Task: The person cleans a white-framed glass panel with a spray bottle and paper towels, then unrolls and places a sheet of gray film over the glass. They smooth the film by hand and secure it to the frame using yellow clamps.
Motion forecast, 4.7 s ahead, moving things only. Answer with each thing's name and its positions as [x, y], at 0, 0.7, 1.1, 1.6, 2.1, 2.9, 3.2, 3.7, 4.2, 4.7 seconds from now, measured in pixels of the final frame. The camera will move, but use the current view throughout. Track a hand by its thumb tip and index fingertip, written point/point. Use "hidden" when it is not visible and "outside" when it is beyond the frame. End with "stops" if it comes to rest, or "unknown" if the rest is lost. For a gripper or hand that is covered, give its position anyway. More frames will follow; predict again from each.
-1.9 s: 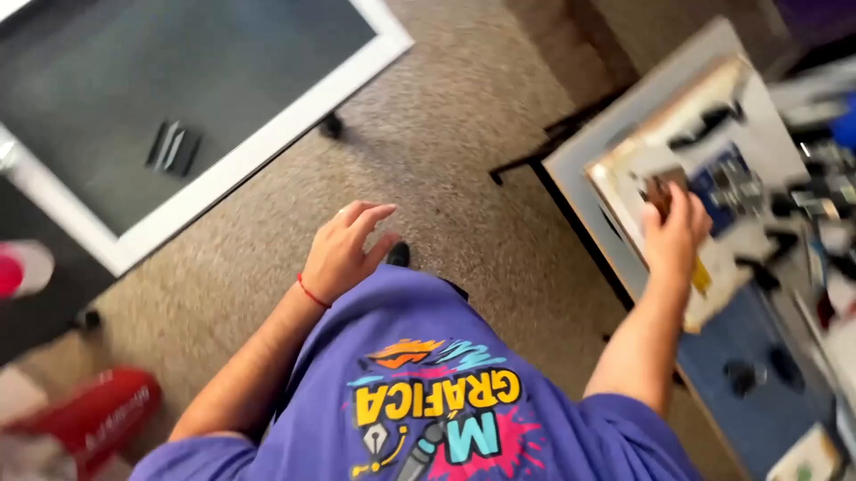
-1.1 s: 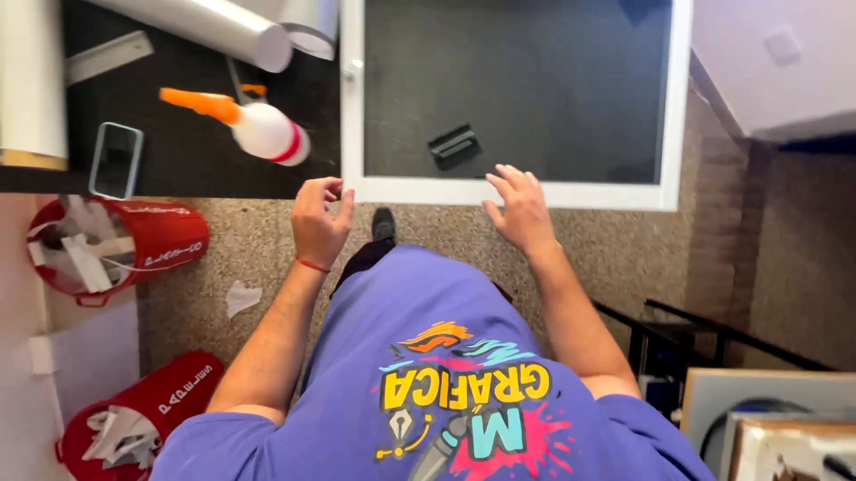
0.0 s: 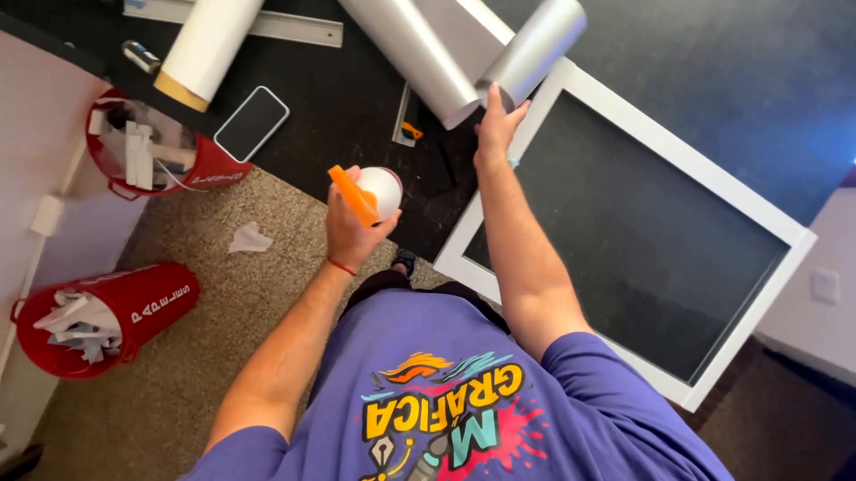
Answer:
spray bottle with orange trigger: [370, 195] [538, 262] [627, 333] [628, 369] [607, 414] [717, 445] [727, 403] [655, 352] [651, 440] outside
left hand: [398, 214]/[354, 170] [542, 292]/[554, 244] [521, 310]/[532, 297] [484, 270]/[486, 261] [480, 266]/[481, 257] [502, 277]/[501, 269] [496, 280]/[494, 273] [522, 266]/[523, 236] [509, 267]/[521, 248] [516, 289]/[527, 271]
right hand: [496, 86]/[528, 101] [541, 269]/[565, 238] [642, 277]/[651, 283] [638, 321]/[645, 330] [607, 368]/[615, 376] [781, 403]/[781, 394] [779, 350]/[783, 342] [670, 293]/[668, 296] [649, 380]/[650, 382] [769, 445]/[765, 446]

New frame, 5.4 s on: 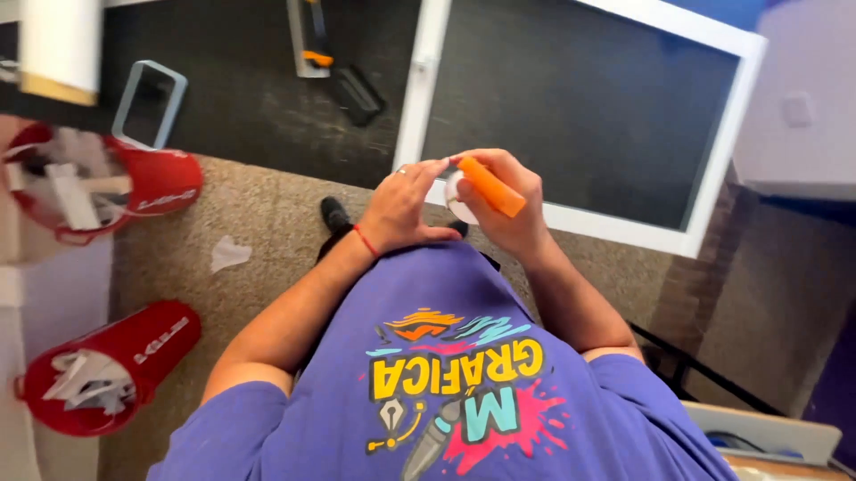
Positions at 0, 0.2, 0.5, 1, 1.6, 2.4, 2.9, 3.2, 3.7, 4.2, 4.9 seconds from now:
spray bottle with orange trigger: [475, 194] [354, 155] [276, 90] outside outside stops
paper towel roll: hidden hidden hidden outside outside outside [206, 113] [255, 128] [253, 77] [265, 34] [216, 39]
white paper towel sheet: hidden hidden hidden hidden hidden hidden [14, 102] outside outside outside [330, 162]
left hand: [462, 236]/[449, 162] [369, 181]/[332, 128] [283, 120]/[231, 55] outside outside outside [45, 73]/[50, 110] [0, 168]/[4, 129] outside outside [274, 189]/[296, 165]
right hand: [458, 178]/[463, 157] [289, 146]/[294, 109] [219, 86]/[211, 48] outside outside outside outside/[181, 14] outside/[238, 42] outside [124, 46]/[118, 9] [396, 227]/[421, 224]

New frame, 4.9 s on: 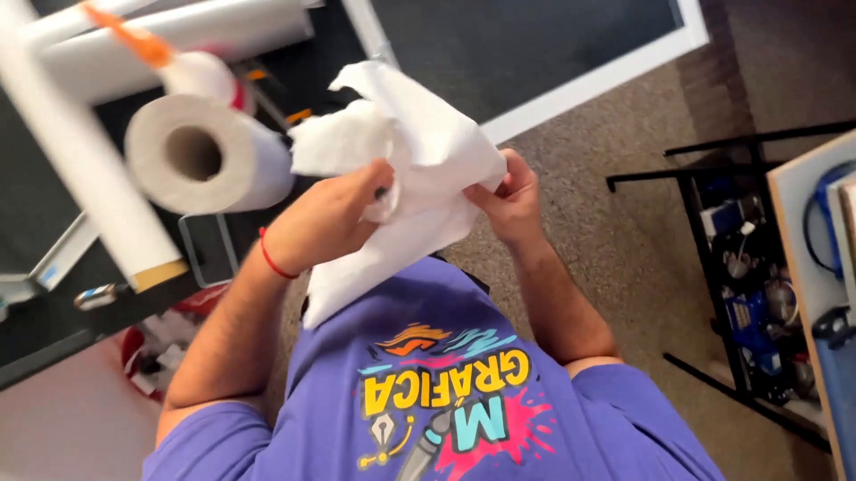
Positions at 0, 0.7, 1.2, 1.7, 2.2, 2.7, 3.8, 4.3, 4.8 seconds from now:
white paper towel sheet: [395, 174] [568, 133] [547, 27] [578, 30] outside outside outside outside outside
left hand: [379, 218]/[386, 185] [491, 23]/[495, 30] [558, 15]/[552, 13] [433, 68]/[402, 62] [442, 70]/[401, 69] [444, 75]/[404, 69] [444, 73]/[405, 66] [439, 71]/[405, 65] [447, 57]/[409, 52]
right hand: [468, 190]/[485, 173] [604, 84]/[596, 82] [560, 41]/[559, 4] [542, 66]/[557, 5] outside outside outside outside outside

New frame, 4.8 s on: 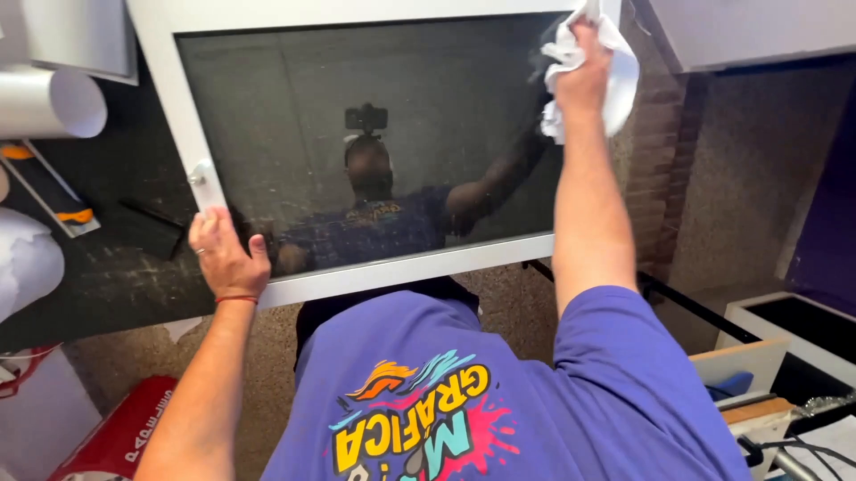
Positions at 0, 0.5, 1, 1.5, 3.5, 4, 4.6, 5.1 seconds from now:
white paper towel sheet: [588, 73] [566, 223] [324, 145] [304, 286] hidden [306, 288] [553, 258] [587, 200]
left hand: [257, 237]/[220, 207] [270, 242]/[218, 206] [254, 252]/[215, 215] [238, 264]/[215, 220] [253, 269]/[194, 222] [242, 281]/[192, 227] [257, 238]/[202, 216] [258, 236]/[212, 214]
right hand: [567, 41]/[567, 26] [544, 217]/[560, 189] [282, 140]/[277, 110] [288, 304]/[260, 290] unknown

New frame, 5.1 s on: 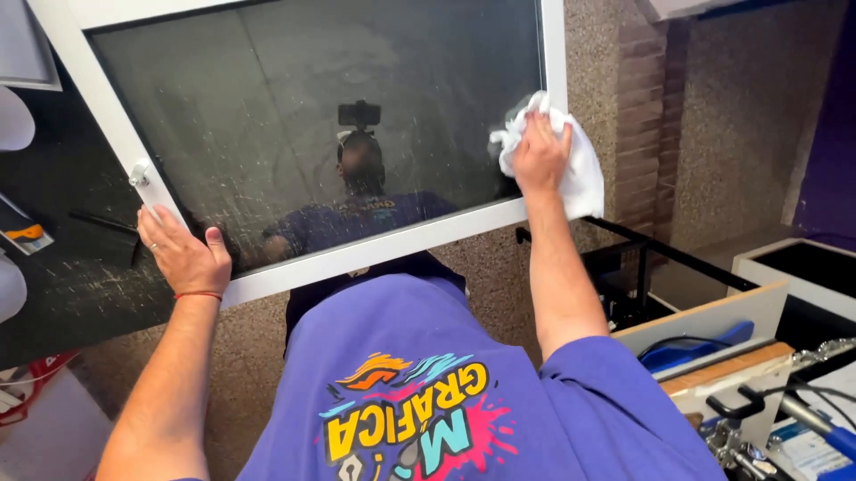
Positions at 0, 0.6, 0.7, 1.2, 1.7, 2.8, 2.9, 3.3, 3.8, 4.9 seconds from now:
white paper towel sheet: [551, 154] [543, 10] [524, 23] [316, 66] [188, 85] [159, 146] [171, 197] [169, 111] [539, 41] outside
left hand: [209, 228]/[156, 209] [215, 232]/[156, 212] [215, 231]/[155, 211] [216, 235]/[157, 215] [212, 239]/[159, 215] [199, 251]/[150, 220] [197, 256]/[143, 221] [200, 255]/[142, 221] [201, 248]/[144, 218] [204, 244]/[145, 220]
right hand: [527, 133]/[524, 113] outside outside [272, 41]/[271, 28] [150, 90]/[121, 84] [161, 126]/[116, 90] [185, 189]/[147, 164] [183, 89]/[133, 61] [544, 23]/outside [442, 4]/outside

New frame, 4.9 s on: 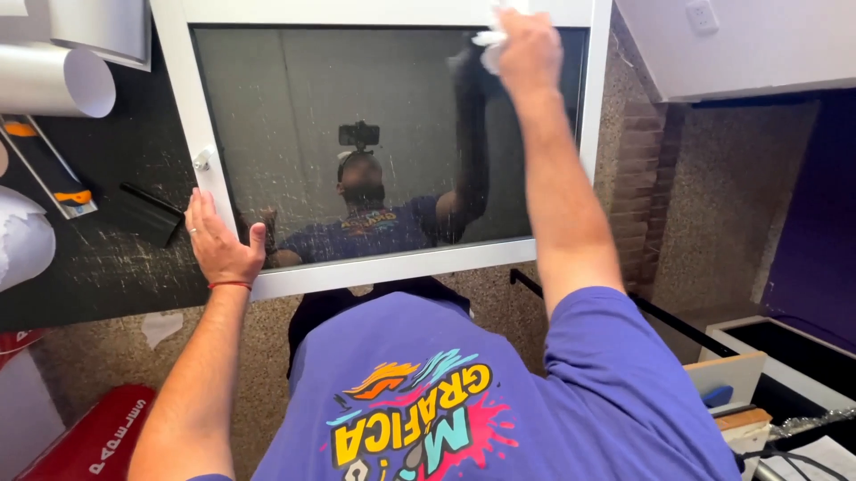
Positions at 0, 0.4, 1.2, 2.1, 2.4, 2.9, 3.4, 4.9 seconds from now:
white paper towel sheet: [500, 40] [373, 187] [559, 177] [392, 223] [390, 230] [386, 223] [402, 293] [98, 279]
left hand: [260, 224]/[206, 192] [264, 227]/[206, 191] [263, 226]/[207, 190] [253, 223]/[207, 191] [255, 221]/[209, 191] [255, 221]/[210, 191] [246, 219]/[205, 193] [155, 282]/[35, 282]
right hand: [511, 46]/[503, 20] [377, 202]/[360, 206] [551, 174]/[563, 164] [389, 229]/[390, 228] [387, 244]/[373, 227] [387, 232]/[370, 220] [399, 285]/[392, 285] [270, 308]/[247, 285]

